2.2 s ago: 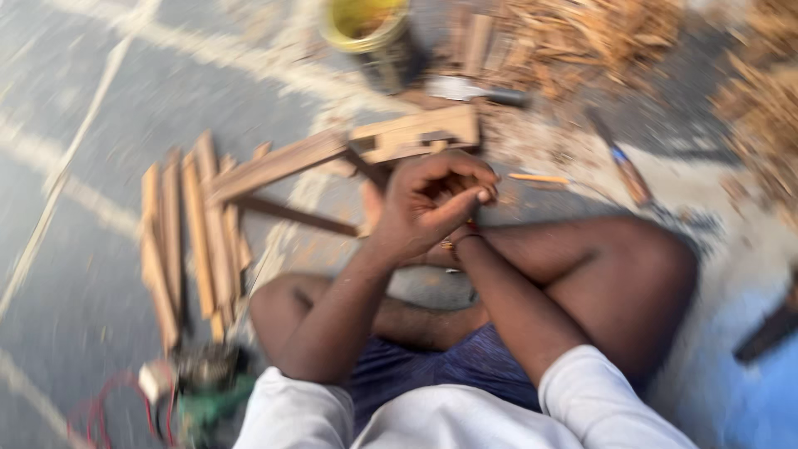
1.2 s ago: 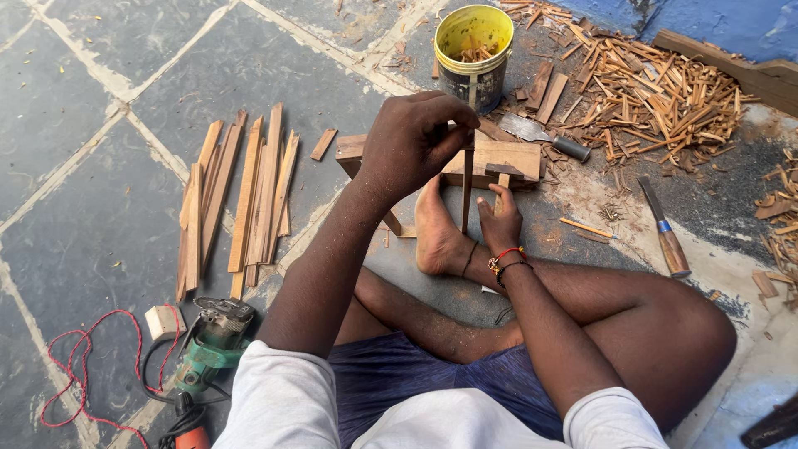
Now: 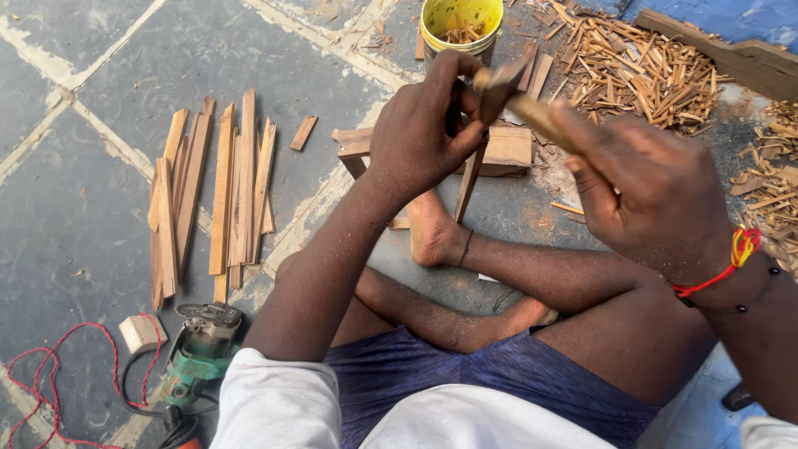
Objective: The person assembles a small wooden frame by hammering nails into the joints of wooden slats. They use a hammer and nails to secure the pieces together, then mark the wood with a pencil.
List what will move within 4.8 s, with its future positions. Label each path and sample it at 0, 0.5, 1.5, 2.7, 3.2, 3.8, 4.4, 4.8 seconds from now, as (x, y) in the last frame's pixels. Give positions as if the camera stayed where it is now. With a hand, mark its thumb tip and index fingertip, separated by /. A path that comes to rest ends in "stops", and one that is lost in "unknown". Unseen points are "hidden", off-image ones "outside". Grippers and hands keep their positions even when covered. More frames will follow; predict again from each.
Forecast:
rectangular wooden frame: (411, 175) (415, 173) (420, 172) (423, 176) (424, 173) (428, 172) (420, 173) (429, 169)
wooden-handled hammer: (524, 105) (555, 81) (647, 43) (536, 117) (564, 90) (528, 129) (580, 71) (545, 123)
left hand: (483, 118)/(472, 69) (484, 122)/(483, 69) (464, 120)/(456, 126) (470, 120)/(461, 126) (467, 122)/(459, 127) (469, 120)/(464, 120) (456, 125)/(449, 130) (463, 121)/(454, 126)
right hand: (564, 162)/(552, 100) (594, 137)/(594, 80) (638, 147)/(660, 63) (590, 173)/(577, 118) (614, 152)/(602, 80) (596, 179)/(570, 124) (596, 153)/(579, 89) (573, 182)/(565, 114)

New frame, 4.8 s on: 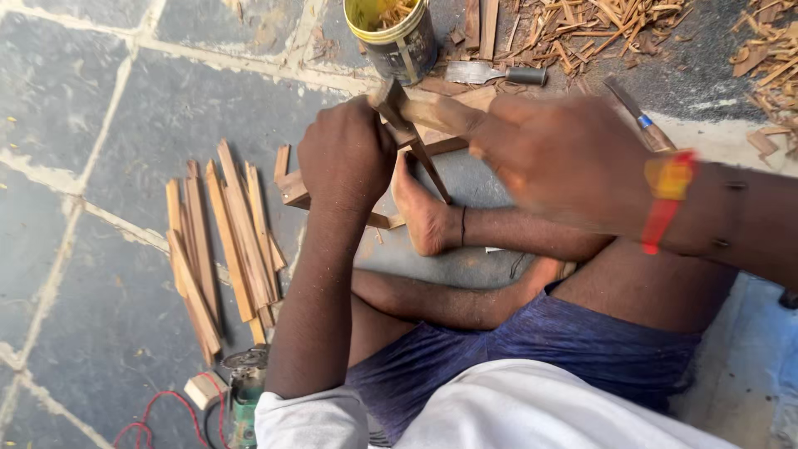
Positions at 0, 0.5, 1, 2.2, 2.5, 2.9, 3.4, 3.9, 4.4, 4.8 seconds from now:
rectangular wooden frame: (364, 177) (366, 174) (363, 174) (358, 175) (360, 174) (357, 182) (364, 201) (397, 191) (402, 222) (409, 221)
wooden-handled hammer: (424, 112) (422, 68) (541, 106) (470, 150) (468, 152) (490, 127) (501, 132) (531, 152) (550, 185) (524, 238)
left hand: (377, 121)/(372, 128) (374, 120)/(369, 128) (375, 115)/(371, 119) (414, 152)/(385, 118) (417, 151)/(389, 118) (411, 153)/(385, 120) (406, 159)/(388, 131) (423, 141)/(414, 120) (417, 176)/(406, 150) unknown
right hand: (478, 159)/(436, 98) (473, 114)/(445, 85) (509, 157)/(511, 121) (463, 170)/(454, 150) (461, 178)/(454, 160) (477, 165)/(455, 154) (500, 164)/(493, 157) (533, 170)/(537, 179) (548, 203)/(554, 207) (531, 242)/(543, 236)

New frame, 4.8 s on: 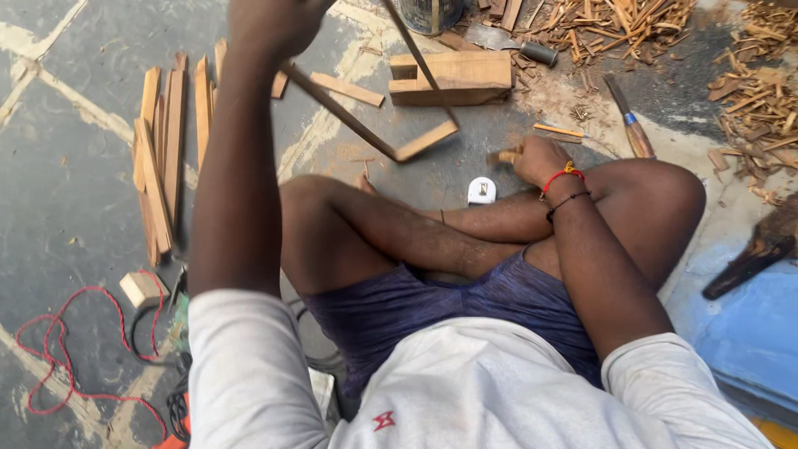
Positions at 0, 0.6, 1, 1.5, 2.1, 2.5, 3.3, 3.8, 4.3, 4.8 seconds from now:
rectangular wooden frame: (400, 122) (399, 134) (427, 144) (418, 131) (414, 126) (417, 126) (418, 125) (423, 128) (420, 141) (422, 145)
wooden-handled hammer: (505, 157) (521, 133) (530, 128) (533, 154) stops
right hand: (512, 161)/(523, 159) (534, 141)/(538, 137) (535, 139)/(545, 130) (507, 155)/(501, 94) (500, 162)/(498, 93) (498, 162)/(498, 94) (507, 152)/(513, 83) (512, 153)/(514, 83) (537, 130)/(545, 88) (529, 137)/(537, 139)

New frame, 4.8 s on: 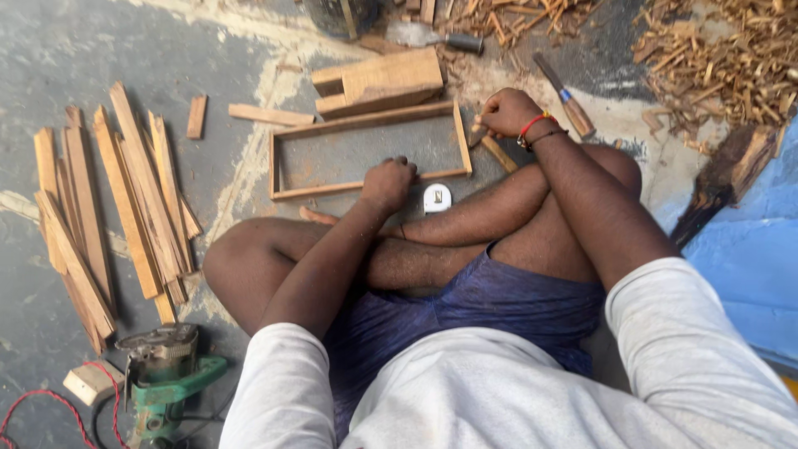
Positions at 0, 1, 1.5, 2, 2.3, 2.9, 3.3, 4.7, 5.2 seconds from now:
rectangular wooden frame: (370, 151) (379, 150) (385, 142) (367, 152) (357, 141) (351, 145) (333, 137) (335, 153) (333, 148)
wooden-handled hammer: (490, 146) hidden hidden hidden hidden (499, 119) (482, 108) (442, 147) (445, 143)
left hand: (409, 179)/(409, 176) (413, 173)/(416, 172) (277, 186)/(271, 183) (295, 200)/(276, 183) (355, 173)/(343, 149) (421, 125)/(432, 95) (406, 133)/(422, 97) stops
right hand: (476, 124)/(482, 124) (478, 158)/(486, 161) (480, 155)/(489, 156) (470, 164)/(475, 163) (463, 161)/(475, 159) (507, 149)/(524, 133) (503, 127)/(505, 119) (465, 146)/(462, 138) (468, 145)/(465, 138)

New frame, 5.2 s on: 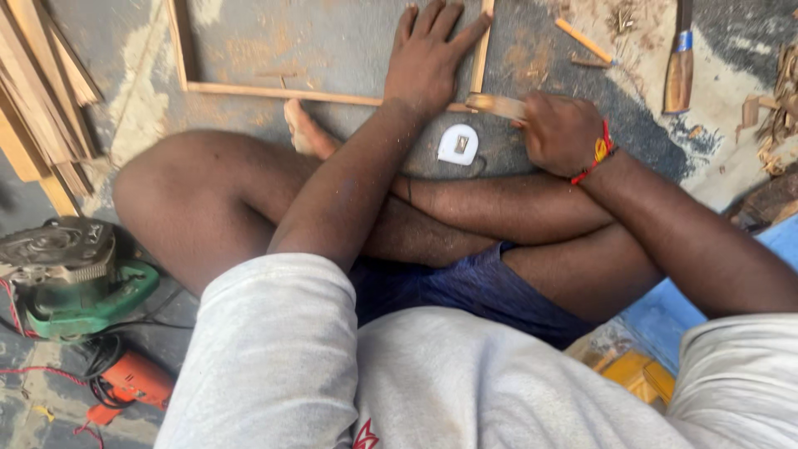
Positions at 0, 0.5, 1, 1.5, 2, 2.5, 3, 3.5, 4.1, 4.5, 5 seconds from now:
rectangular wooden frame: (330, 37) (345, 27) (356, 33) (394, 32) (674, 116) (758, 143) (792, 147) (766, 144) (781, 177) outside (732, 93)
wooden-handled hammer: (499, 106) (503, 111) (514, 93) (677, 75) (747, 56) outside outside outside outside outside outside
left hand: (451, 51)/(489, 8) (449, 52)/(494, 11) (456, 59)/(499, 15) (471, 100)/(478, 87) (616, 128)/(637, 97) (733, 167)/(703, 140) (737, 193)/(713, 176) (720, 191)/(699, 186) (716, 194)/(693, 177) (740, 198)/(701, 172) (677, 127)/(654, 113)
right hand: (527, 116)/(528, 105) (523, 117)/(528, 103) (531, 108)/(544, 97) (667, 88)/(678, 91) (725, 77)/(723, 82) outside outside outside outside outside (763, 170)/(762, 137)

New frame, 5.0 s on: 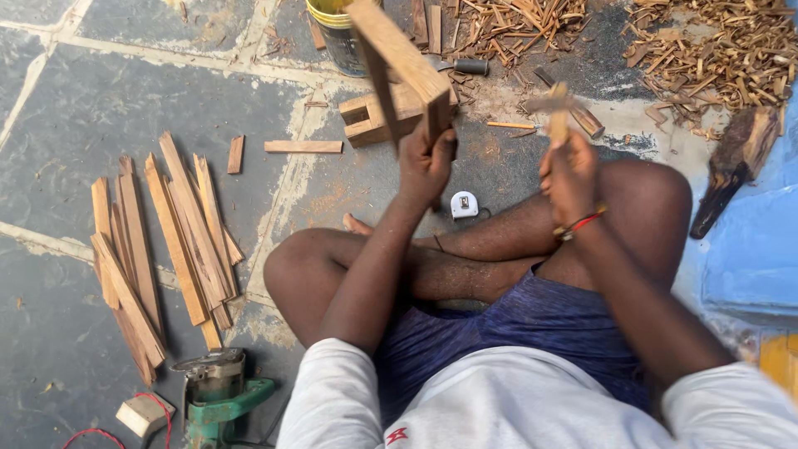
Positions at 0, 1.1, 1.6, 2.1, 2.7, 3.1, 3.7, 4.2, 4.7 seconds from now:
rectangular wooden frame: (405, 100) (351, 172) (328, 180) stops
wooden-handled hammer: (559, 118) (478, 147) (460, 159) (456, 148) stops
long thin wooden slat: hidden hidden hidden hidden hidden (170, 281) (151, 239) (142, 230) (141, 225)
left hand: (454, 129)/(455, 133) (404, 198)/(406, 195) (346, 202)/(330, 192) (188, 288)/(177, 286) (179, 302)/(178, 307) (147, 330)/(147, 324) (176, 292)/(156, 293) (175, 293)/(156, 294) (159, 298)/(144, 296)
right hand: (554, 137)/(544, 127) (487, 155)/(484, 146) (473, 172)/(472, 157) (453, 182)/(452, 165) (443, 191)/(437, 176) (442, 190)/(434, 175) (444, 195)/(437, 180) (445, 195)/(438, 180) (450, 193)/(445, 178)

